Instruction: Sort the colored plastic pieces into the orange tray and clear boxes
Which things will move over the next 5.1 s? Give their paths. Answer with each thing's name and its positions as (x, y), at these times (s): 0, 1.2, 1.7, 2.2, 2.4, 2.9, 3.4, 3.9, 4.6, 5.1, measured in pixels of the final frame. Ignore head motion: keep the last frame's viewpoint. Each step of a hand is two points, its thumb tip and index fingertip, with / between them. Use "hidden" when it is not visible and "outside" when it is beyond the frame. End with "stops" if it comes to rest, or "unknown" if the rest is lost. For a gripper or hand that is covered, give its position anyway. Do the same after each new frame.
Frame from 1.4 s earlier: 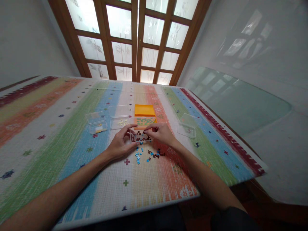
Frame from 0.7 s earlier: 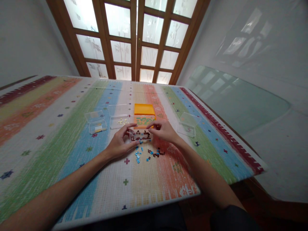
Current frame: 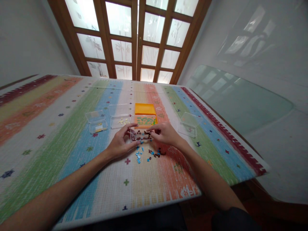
right hand: (152, 133)/(145, 132) (146, 133)/(145, 134) (147, 131)/(146, 132) (145, 130)/(145, 132) (145, 133)/(144, 134) (144, 133)/(145, 134) (146, 132)/(144, 134) (158, 135)/(155, 137) (166, 157)/(161, 154) (167, 150)/(165, 152)

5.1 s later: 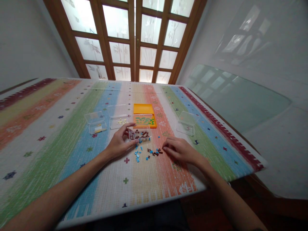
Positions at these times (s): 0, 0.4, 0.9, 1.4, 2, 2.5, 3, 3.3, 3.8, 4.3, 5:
right hand: (165, 149)/(164, 151) (153, 134)/(151, 135) (146, 131)/(144, 131) (159, 150)/(158, 148) (160, 149)/(160, 151) (147, 131)/(146, 132) (145, 132)/(144, 134) (146, 131)/(148, 134) (160, 151)/(156, 153) (158, 149)/(156, 150) (149, 130)/(148, 130)

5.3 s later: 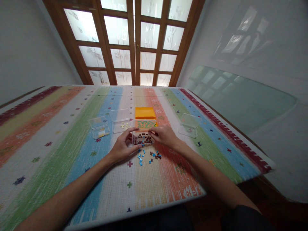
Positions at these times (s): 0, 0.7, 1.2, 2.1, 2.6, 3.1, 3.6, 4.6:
right hand: (151, 133)/(150, 134) (162, 148)/(161, 150) (161, 159)/(156, 157) (159, 155)/(158, 156) (155, 144)/(154, 145) (143, 139)/(142, 139) stops

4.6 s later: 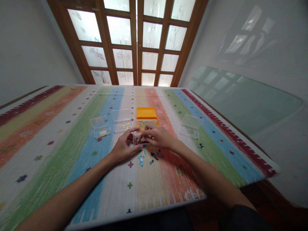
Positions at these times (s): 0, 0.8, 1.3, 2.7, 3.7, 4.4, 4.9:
right hand: (144, 138)/(141, 140) (162, 152)/(159, 153) (159, 152)/(157, 153) (147, 140)/(148, 142) (159, 150)/(154, 154) (158, 154)/(152, 157) (157, 153)/(153, 156)

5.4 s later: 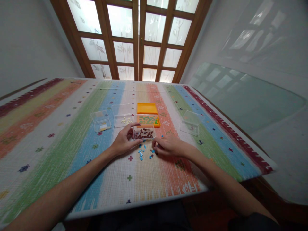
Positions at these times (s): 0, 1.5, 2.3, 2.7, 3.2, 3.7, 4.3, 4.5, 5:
right hand: (156, 148)/(153, 147) (157, 155)/(158, 155) (156, 153)/(155, 153) (156, 150)/(156, 151) (150, 136)/(150, 135) (145, 132)/(145, 132) (146, 131)/(143, 130) (147, 136)/(145, 137) (153, 152)/(151, 153)

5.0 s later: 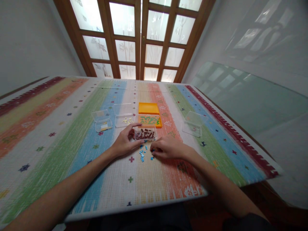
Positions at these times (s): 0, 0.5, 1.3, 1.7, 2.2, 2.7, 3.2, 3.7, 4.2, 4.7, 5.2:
clear plastic box of brown pieces: (145, 134) (145, 134) (144, 134) (146, 134) (145, 134) (145, 135) (145, 135) (145, 135) (144, 134) (146, 136) (168, 122)
small brown plastic piece: (154, 157) (154, 157) (154, 157) (154, 157) (155, 156) (158, 158) (154, 142) hidden hidden hidden hidden
right hand: (154, 153)/(152, 154) (152, 145)/(151, 146) (149, 143)/(147, 144) (156, 160)/(153, 160) (156, 158)/(156, 159) (161, 159)/(160, 159) (156, 143)/(154, 142) (154, 131)/(153, 130) (152, 142)/(152, 141) (151, 142)/(151, 144) (169, 126)/(172, 128)

